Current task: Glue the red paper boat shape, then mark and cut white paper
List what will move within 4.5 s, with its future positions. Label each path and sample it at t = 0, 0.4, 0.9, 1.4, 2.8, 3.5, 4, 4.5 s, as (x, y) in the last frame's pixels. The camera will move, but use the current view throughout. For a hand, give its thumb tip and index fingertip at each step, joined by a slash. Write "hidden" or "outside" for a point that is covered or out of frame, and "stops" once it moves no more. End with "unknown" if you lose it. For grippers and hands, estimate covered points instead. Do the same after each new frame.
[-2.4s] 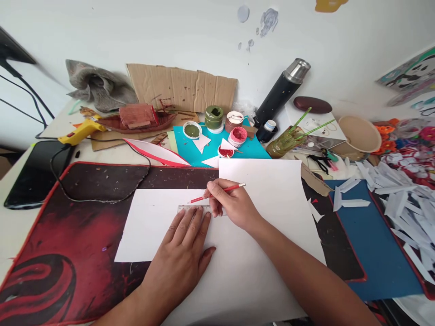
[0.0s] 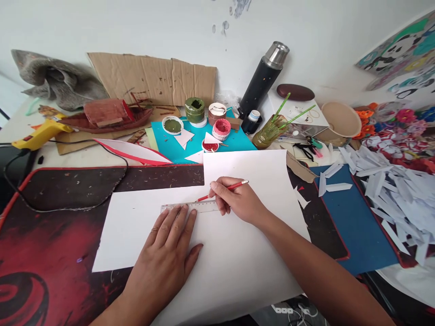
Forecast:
red pencil: (221, 191) (232, 193) (234, 193) (231, 194) (243, 182) (233, 195) (226, 200) (225, 200)
clear plastic ruler: (197, 208) (198, 208) (198, 207) (198, 207) (202, 220) (203, 237) stops
left hand: (198, 239)/(198, 209) (198, 239)/(197, 210) (197, 239)/(197, 210) (198, 239)/(198, 210) (194, 242)/(198, 224) (191, 245)/(197, 235) stops
right hand: (209, 181)/(212, 199) (221, 182)/(223, 198) (224, 181)/(224, 198) (221, 183)/(220, 200) (241, 169)/(233, 185) (228, 178)/(225, 197) (217, 187)/(214, 203) (216, 188)/(213, 203)

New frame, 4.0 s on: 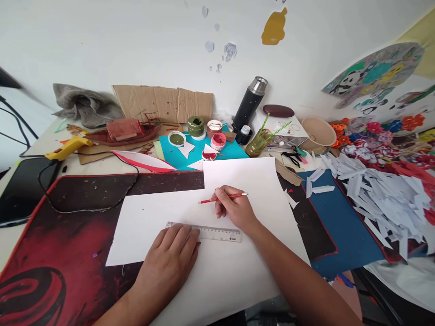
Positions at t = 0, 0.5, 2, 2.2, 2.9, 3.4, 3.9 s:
red pencil: (223, 198) (222, 198) (232, 195) (233, 195) (231, 190) (233, 187) (234, 186)
clear plastic ruler: (204, 232) (204, 231) (204, 231) (204, 231) (200, 236) (194, 240) (195, 238)
left hand: (194, 240)/(199, 231) (194, 240)/(199, 231) (194, 240)/(199, 231) (194, 240)/(199, 231) (188, 241)/(194, 237) (178, 241)/(188, 235) (180, 240)/(187, 235)
right hand: (215, 187)/(213, 202) (215, 188)/(212, 203) (226, 180)/(224, 199) (226, 180)/(224, 199) (227, 176)/(225, 193) (234, 171)/(229, 189) (235, 171)/(230, 187)

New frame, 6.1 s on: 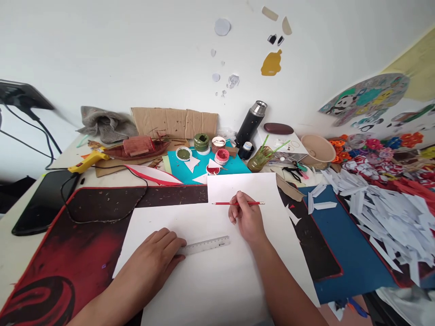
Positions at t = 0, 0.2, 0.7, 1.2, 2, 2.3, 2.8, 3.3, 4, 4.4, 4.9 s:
red pencil: (238, 204) (237, 203) (236, 204) (236, 204) (235, 204) (234, 204) (235, 205) (240, 201) (209, 190) (199, 181) (196, 179)
clear plastic ruler: (196, 247) (195, 246) (197, 244) (197, 243) (197, 241) (196, 241) (193, 242) (166, 197) (86, 177) (81, 196) (92, 202)
left hand: (178, 250)/(184, 251) (178, 249)/(185, 250) (181, 245)/(189, 241) (181, 245)/(189, 242) (181, 247)/(189, 241) (180, 247)/(183, 240) (178, 244)/(175, 246) (148, 209)/(147, 202) (87, 182)/(88, 181) (82, 191)/(88, 186) (114, 195)/(115, 184)
right hand: (238, 190)/(232, 205) (237, 190)/(232, 205) (235, 191)/(230, 206) (234, 192)/(230, 207) (233, 192)/(228, 208) (232, 193)/(228, 208) (232, 193)/(227, 208) (241, 186)/(234, 202) (201, 188)/(196, 190) (196, 181)/(194, 184) (198, 182)/(192, 176)

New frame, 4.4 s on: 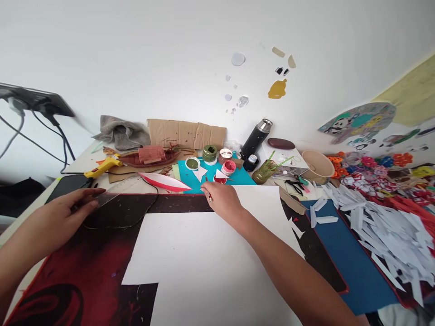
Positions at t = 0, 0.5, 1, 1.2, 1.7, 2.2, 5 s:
clear plastic ruler: (99, 201) (114, 206) (108, 211) stops
large white paper sheet: (226, 261) (226, 261) (220, 262) (219, 261) (220, 257) (219, 259) (117, 94)
left hand: (98, 196)/(101, 191) (132, 201)/(130, 191) (197, 216)/(199, 213) (202, 205)/(206, 206) (206, 207)/(205, 204) (207, 212)/(201, 211) (85, 141)/(65, 137)
right hand: (205, 190)/(202, 194) (206, 191)/(200, 185) (208, 198)/(203, 194) (220, 207)/(213, 208) (287, 220)/(280, 219) (290, 224)/(287, 227) (269, 250)/(261, 234)

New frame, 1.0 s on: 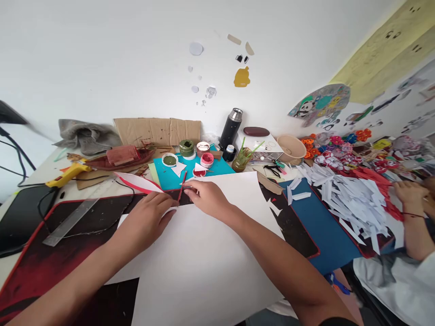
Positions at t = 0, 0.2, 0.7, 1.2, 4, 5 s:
large white paper sheet: (203, 249) (202, 248) (203, 245) (203, 248) (43, 87) (45, 25)
red and yellow scissors: hidden hidden hidden hidden (246, 224) (217, 228)
left hand: (176, 209)/(179, 207) (181, 199)/(187, 199) (185, 200)/(186, 198) (188, 205)/(183, 205) (22, 143)/outside (90, 106)/(89, 122)
right hand: (187, 191)/(182, 188) (197, 198)/(191, 200) (263, 201)/(259, 202) (269, 205)/(267, 208) (249, 231)/(243, 218) (222, 234)/(203, 232)

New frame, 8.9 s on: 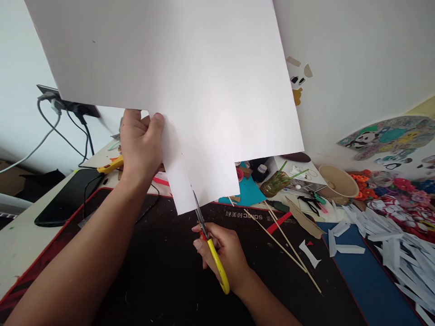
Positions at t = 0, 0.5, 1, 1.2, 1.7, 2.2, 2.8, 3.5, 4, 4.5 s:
right hand: (191, 241)/(190, 234) (192, 241)/(190, 233) (192, 242)/(191, 234) (192, 242)/(191, 234) (193, 241)/(192, 235) (193, 241)/(192, 235) (191, 240)/(193, 236) (194, 238)/(195, 238) (190, 245)/(191, 234) (182, 268)/(190, 234)

